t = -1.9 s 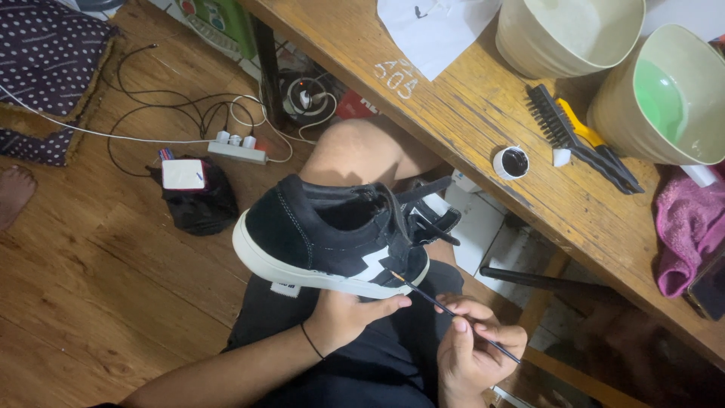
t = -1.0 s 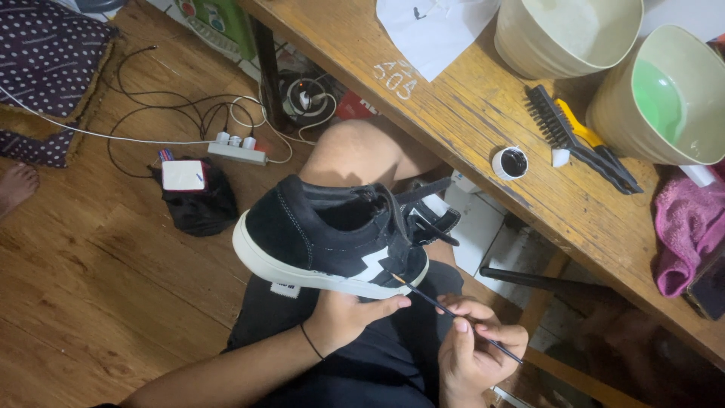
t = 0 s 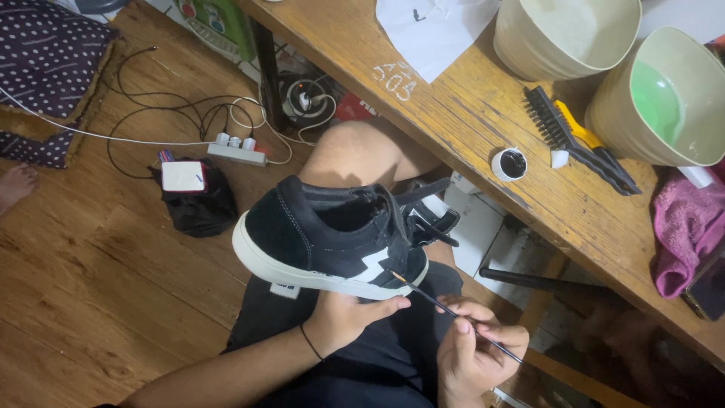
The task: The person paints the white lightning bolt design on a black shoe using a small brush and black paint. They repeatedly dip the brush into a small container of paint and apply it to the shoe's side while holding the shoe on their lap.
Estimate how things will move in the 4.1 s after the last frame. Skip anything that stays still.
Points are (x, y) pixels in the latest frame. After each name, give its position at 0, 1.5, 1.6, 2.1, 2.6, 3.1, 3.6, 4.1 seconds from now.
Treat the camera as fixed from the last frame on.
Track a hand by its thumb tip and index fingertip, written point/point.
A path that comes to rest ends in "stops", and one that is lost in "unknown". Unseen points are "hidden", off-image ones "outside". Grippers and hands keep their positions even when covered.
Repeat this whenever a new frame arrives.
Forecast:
thin black paintbrush: (455, 316) (471, 297) (467, 294) (463, 289) (470, 291) (476, 298) (474, 303) (613, 299)
left hand: (408, 301)/(400, 276) (406, 302)/(395, 264) (406, 302)/(398, 267) (407, 301)/(399, 269) (407, 301)/(398, 268) (407, 301)/(398, 267) (406, 301)/(396, 267) (407, 301)/(395, 262)
right hand: (461, 320)/(484, 331) (487, 299)/(501, 304) (481, 292)/(495, 297) (470, 285)/(490, 292) (475, 286)/(496, 295) (479, 295)/(503, 304) (476, 299)/(502, 309) (587, 263)/(617, 285)

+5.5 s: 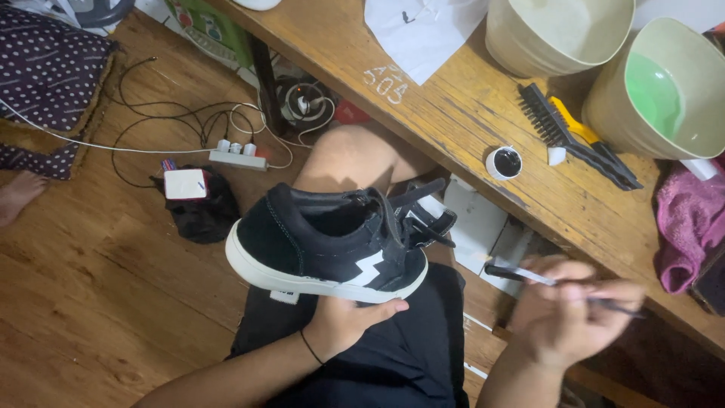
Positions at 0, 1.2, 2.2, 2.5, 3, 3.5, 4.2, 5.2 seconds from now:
thin black paintbrush: (566, 288) (464, 289) (466, 288) (467, 292) (474, 314) (463, 327) stops
right hand: (566, 284)/(590, 291) (471, 291)/(491, 292) (473, 289)/(493, 295) (474, 294)/(494, 298) (479, 317)/(503, 325) (466, 327)/(491, 342) (460, 328)/(483, 339) (457, 329)/(482, 342)

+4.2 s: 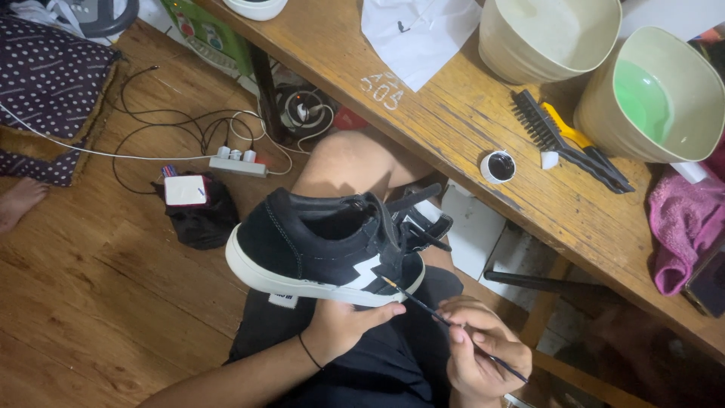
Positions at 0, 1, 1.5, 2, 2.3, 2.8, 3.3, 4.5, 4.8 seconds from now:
thin black paintbrush: (453, 328) (453, 328) (455, 329) (455, 334) (457, 332) (455, 339) (450, 343) stops
right hand: (455, 329)/(478, 340) (453, 330)/(477, 343) (453, 330)/(478, 344) (456, 337)/(479, 348) (459, 334)/(481, 349) (458, 339)/(467, 351) (449, 338)/(450, 341) (449, 341)/(456, 349) (449, 339)/(463, 352)

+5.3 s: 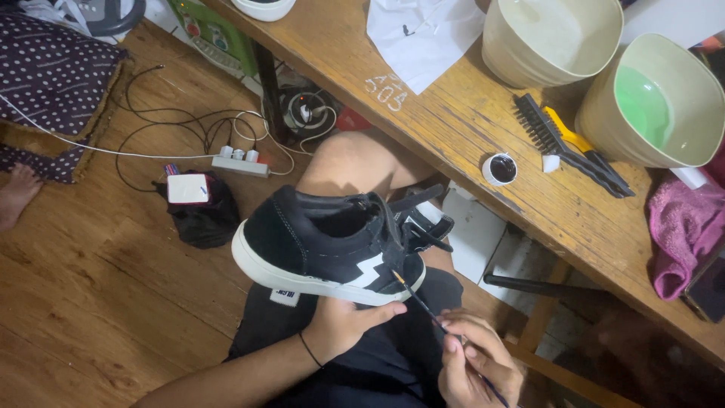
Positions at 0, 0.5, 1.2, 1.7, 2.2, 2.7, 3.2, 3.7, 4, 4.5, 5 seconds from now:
thin black paintbrush: (450, 338) (443, 342) (537, 364) (566, 227) (581, 235) (477, 308) (450, 307) stops
left hand: (404, 306)/(395, 278) (404, 307)/(397, 278) (403, 306)/(389, 265) (403, 307)/(393, 273) (404, 305)/(394, 271) (401, 305)/(389, 267) (402, 305)/(392, 271) (402, 306)/(392, 272) (402, 306)/(393, 272) (402, 306)/(393, 276) (402, 306)/(394, 278)
right hand: (451, 335)/(459, 355) (448, 341)/(443, 338) (524, 336)/(538, 349) (577, 217)/(582, 238) (591, 221)/(597, 244) (499, 320)/(514, 325) (462, 311)/(478, 319) (463, 313)/(479, 321) (461, 314)/(476, 322) stops

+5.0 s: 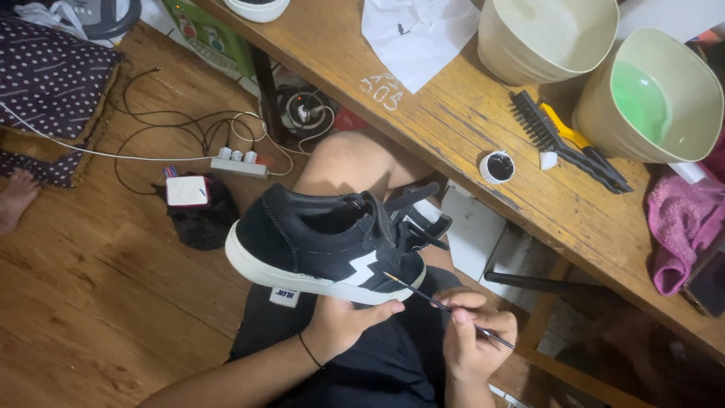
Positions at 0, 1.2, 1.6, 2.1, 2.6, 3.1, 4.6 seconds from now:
thin black paintbrush: (447, 309) (557, 207) (611, 248) (455, 301) stops
right hand: (457, 312)/(475, 322) (565, 194)/(568, 215) (616, 239)/(634, 259) (474, 303)/(484, 312) (464, 306)/(478, 314) stops

